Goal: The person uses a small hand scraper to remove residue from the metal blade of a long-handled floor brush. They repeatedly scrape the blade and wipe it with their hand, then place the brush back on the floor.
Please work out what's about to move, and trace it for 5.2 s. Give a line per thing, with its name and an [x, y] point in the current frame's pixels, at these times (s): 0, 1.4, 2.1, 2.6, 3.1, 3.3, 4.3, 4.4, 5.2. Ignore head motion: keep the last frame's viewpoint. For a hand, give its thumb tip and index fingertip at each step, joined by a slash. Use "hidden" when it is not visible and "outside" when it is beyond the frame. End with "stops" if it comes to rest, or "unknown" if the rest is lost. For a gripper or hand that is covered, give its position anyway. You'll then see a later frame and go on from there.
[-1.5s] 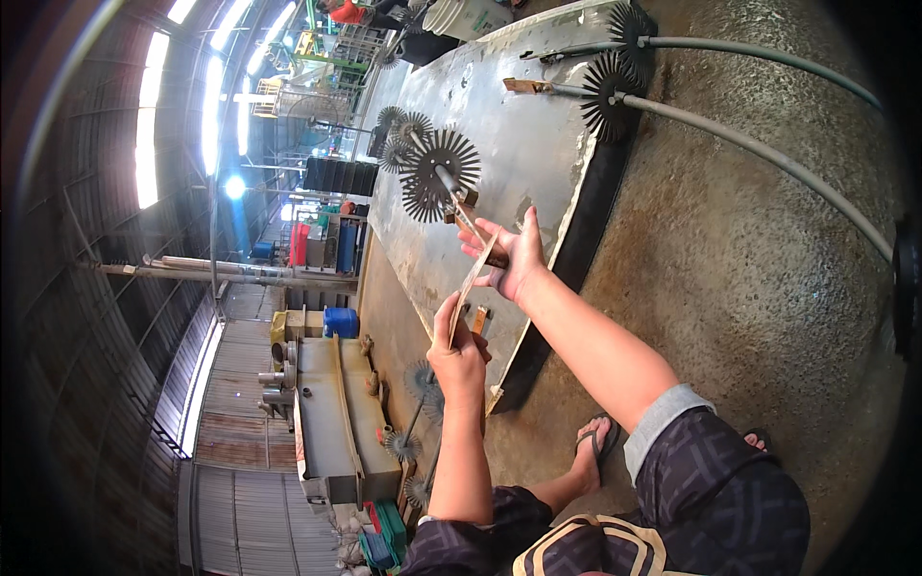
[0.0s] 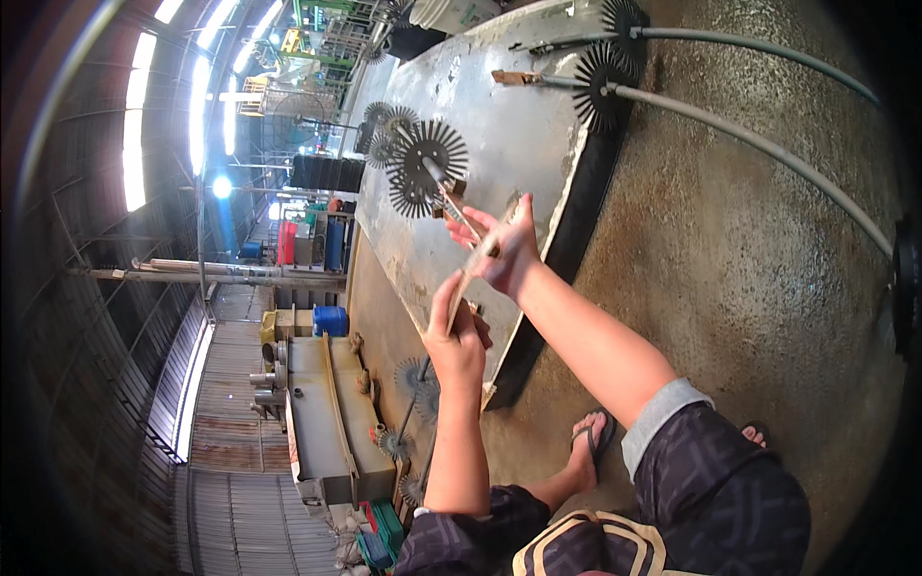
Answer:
broad-bladed scraper knife with wooden handle: [464, 285] [484, 281] [481, 283] [490, 288] [495, 344] [483, 336] [484, 394] stops
long rod with spiked discs and copper hook: [429, 164] [433, 160] [441, 158] [465, 166] [450, 182] [422, 200] [382, 259] stops
left hand: [466, 310]/[465, 284] [481, 303]/[480, 276] [482, 299]/[481, 271] [489, 304]/[492, 281] [502, 351]/[504, 347] [490, 341]/[496, 341] [492, 401]/[465, 383] stops
right hand: [530, 192]/[464, 210] [541, 192]/[474, 212] [548, 193]/[486, 209] [541, 231]/[540, 226] [543, 264]/[537, 278] [514, 261]/[505, 284] [464, 318]/[457, 329] stops

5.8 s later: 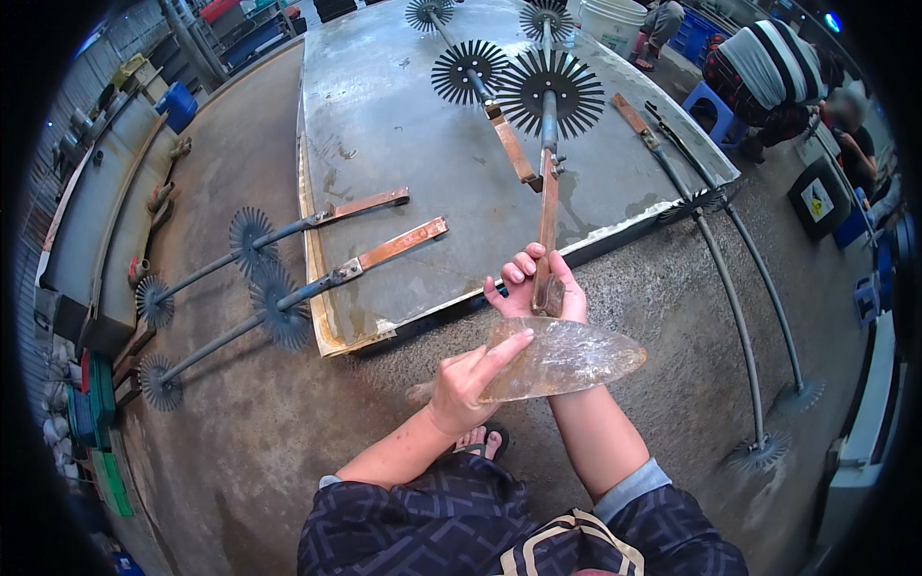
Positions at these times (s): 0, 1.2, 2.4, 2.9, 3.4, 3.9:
broad-bladed scraper knife with wooden handle: [534, 363] [530, 361] [529, 357] [532, 353] [530, 351] [499, 324]
long rod with spiked discs and copper hook: [550, 96] [549, 99] [553, 98] [558, 98] [556, 98] [560, 123]
left hand: [518, 375]/[521, 336] [523, 375]/[526, 333] [517, 369]/[519, 329] [517, 362]/[527, 325] [512, 360]/[524, 323] [487, 339]/[494, 318]
right hand: [552, 250]/[539, 255] [547, 256]/[534, 260] [552, 252]/[538, 256] [557, 252]/[543, 256] [555, 254]/[538, 258] [557, 265]/[560, 282]

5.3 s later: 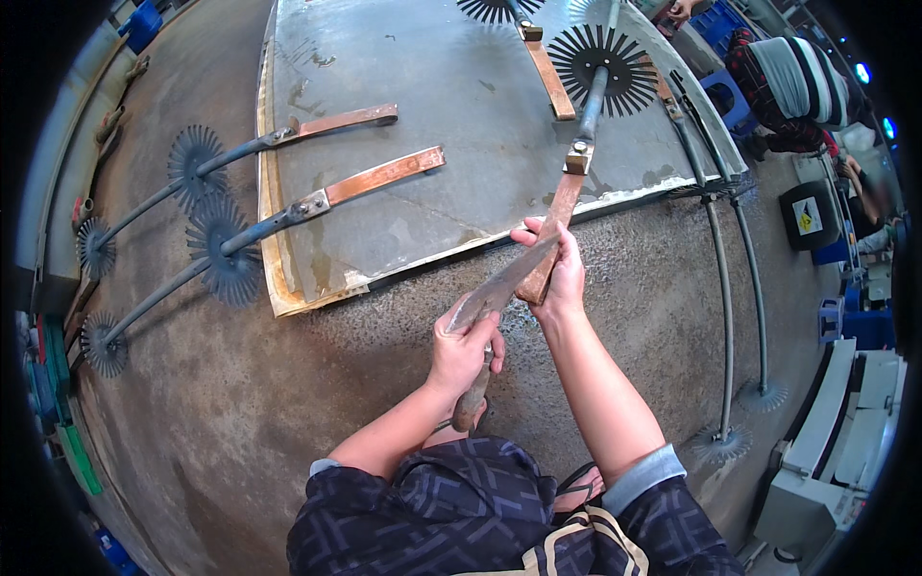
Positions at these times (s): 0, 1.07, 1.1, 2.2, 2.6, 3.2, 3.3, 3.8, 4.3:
broad-bladed scraper knife with wooden handle: [486, 301] [485, 315] [491, 306] [481, 336] [485, 331] [478, 329] [448, 309] [438, 322] [436, 310]
long rod with spiked discs and copper hook: [601, 72] [606, 78] [607, 78] [629, 82] [635, 90] [637, 92] stops
left hand: [495, 314]/[501, 301] [504, 323]/[512, 299] [503, 322]/[511, 298] [456, 341]/[511, 323] [460, 338]/[517, 322] [450, 330]/[506, 314] [423, 323]/[473, 302] [417, 333]/[460, 311] [409, 315]/[458, 297]
right hand: [561, 226]/[529, 219] [572, 231]/[535, 232] [574, 233]/[535, 233] [514, 247]/[499, 260] [507, 241]/[502, 270] [504, 244]/[497, 268] [503, 240]/[495, 266] [498, 243]/[489, 267] [507, 242]/[501, 268]

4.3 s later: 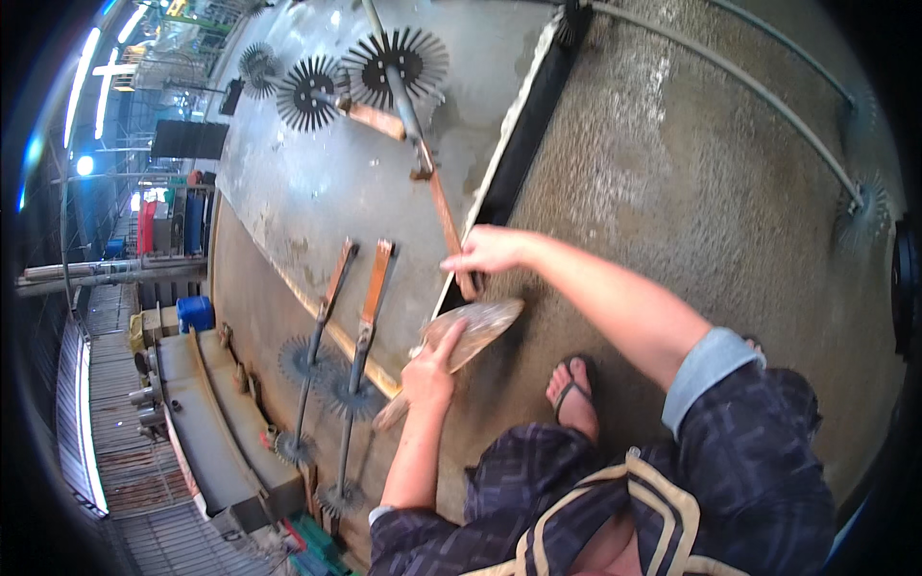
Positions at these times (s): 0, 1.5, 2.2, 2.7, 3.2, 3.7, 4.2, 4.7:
broad-bladed scraper knife with wooden handle: [457, 340] [473, 335] [484, 367] [468, 366] [465, 339] [504, 335] [505, 328] [491, 338]
long rod with spiked discs and copper hook: [393, 71] [397, 72] [388, 60] [373, 51] [373, 55] [404, 42] stops
left hand: [446, 356]/[460, 322] [458, 350]/[472, 314] [470, 388]/[479, 354] [459, 374]/[451, 346] [456, 360]/[454, 324] [509, 349]/[497, 327] [512, 349]/[496, 317] [371, 363]/[353, 347]
right hand: [440, 269]/[476, 273] [430, 275]/[459, 273] [418, 251]/[442, 265] [396, 228]/[435, 235] [430, 238]/[454, 241] [516, 194]/[526, 190] [515, 174]/[530, 151] [513, 168]/[528, 145]

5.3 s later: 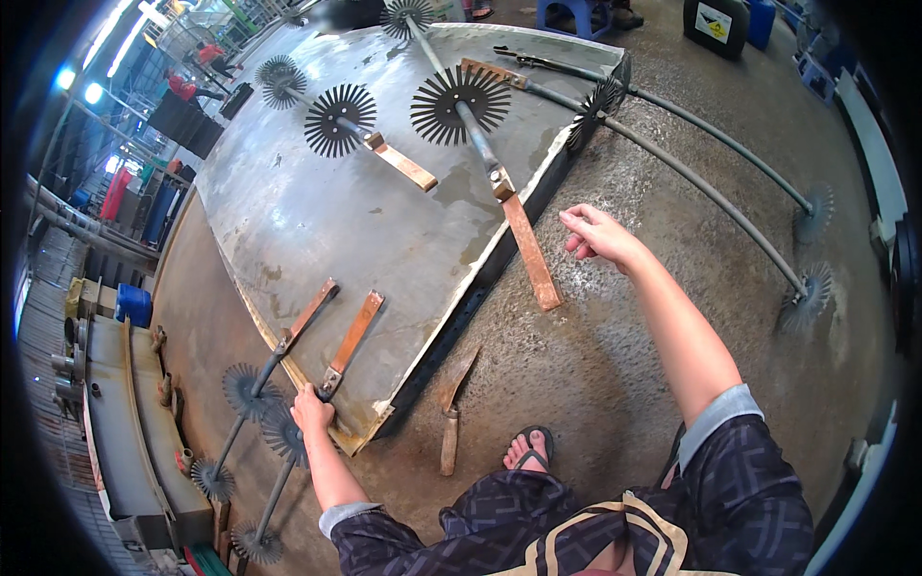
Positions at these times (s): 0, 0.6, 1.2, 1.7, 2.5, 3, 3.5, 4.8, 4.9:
long blue-gray rod with spiked discs and copper hook: [295, 435] [319, 477] [174, 520] hidden hidden [835, 179] [465, 26] [769, 462] [758, 460]
left hand: [320, 405]/[314, 392] [356, 446]/[344, 440] [146, 454]/[135, 454] unknown
right hand: [560, 214]/[565, 222] [482, 288]/[490, 279] [548, 163]/[555, 165] [650, 75]/[644, 87] unknown

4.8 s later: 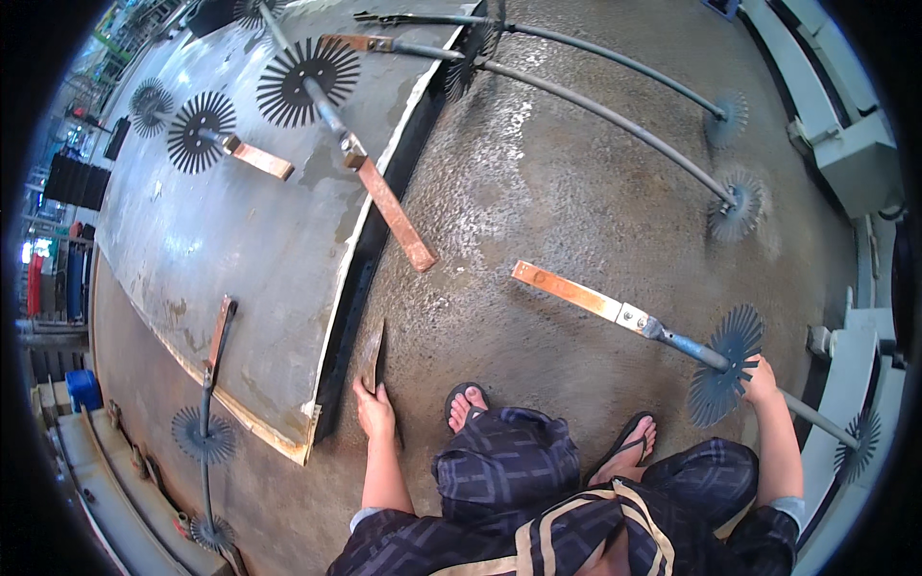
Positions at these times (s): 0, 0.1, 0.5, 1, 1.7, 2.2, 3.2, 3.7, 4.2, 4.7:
broad-bladed scraper knife with wooden handle: [376, 372] [377, 371] [453, 306] [480, 321] [485, 316] [485, 314] [463, 323] stops
long blue-gray rod with spiked discs and copper hook: [725, 366] [712, 365] [694, 351] [696, 358] [685, 368] [684, 371] [682, 377] [679, 379] stops
left hand: [382, 389]/[355, 378] [383, 385]/[359, 371] [457, 326]/[449, 307] [474, 332]/[470, 314] [475, 330]/[471, 309] [474, 330]/[471, 310] [460, 346]/[453, 326] [466, 349]/[462, 330] [466, 344]/[461, 327] [459, 345]/[453, 328]
right hand: [738, 382]/[738, 373] [727, 381]/[727, 373] [717, 367]/[721, 359] [714, 371]/[716, 362] [709, 387]/[711, 375] [704, 385]/[710, 378] [704, 391]/[711, 384] [701, 393]/[705, 386] stops

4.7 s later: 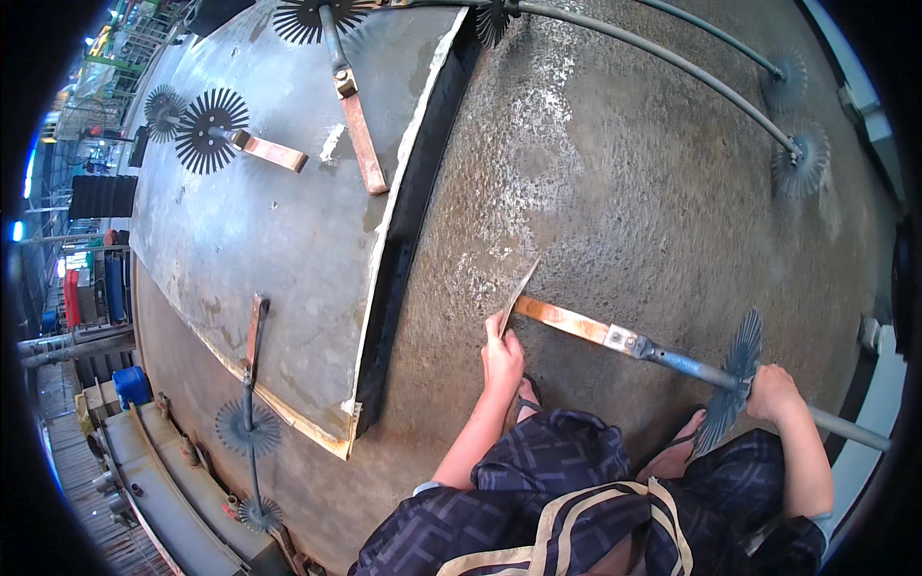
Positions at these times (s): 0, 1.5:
broad-bladed scraper knife with wooden handle: [510, 307] [510, 327]
left hand: [505, 331]/[499, 313] [505, 350]/[498, 330]

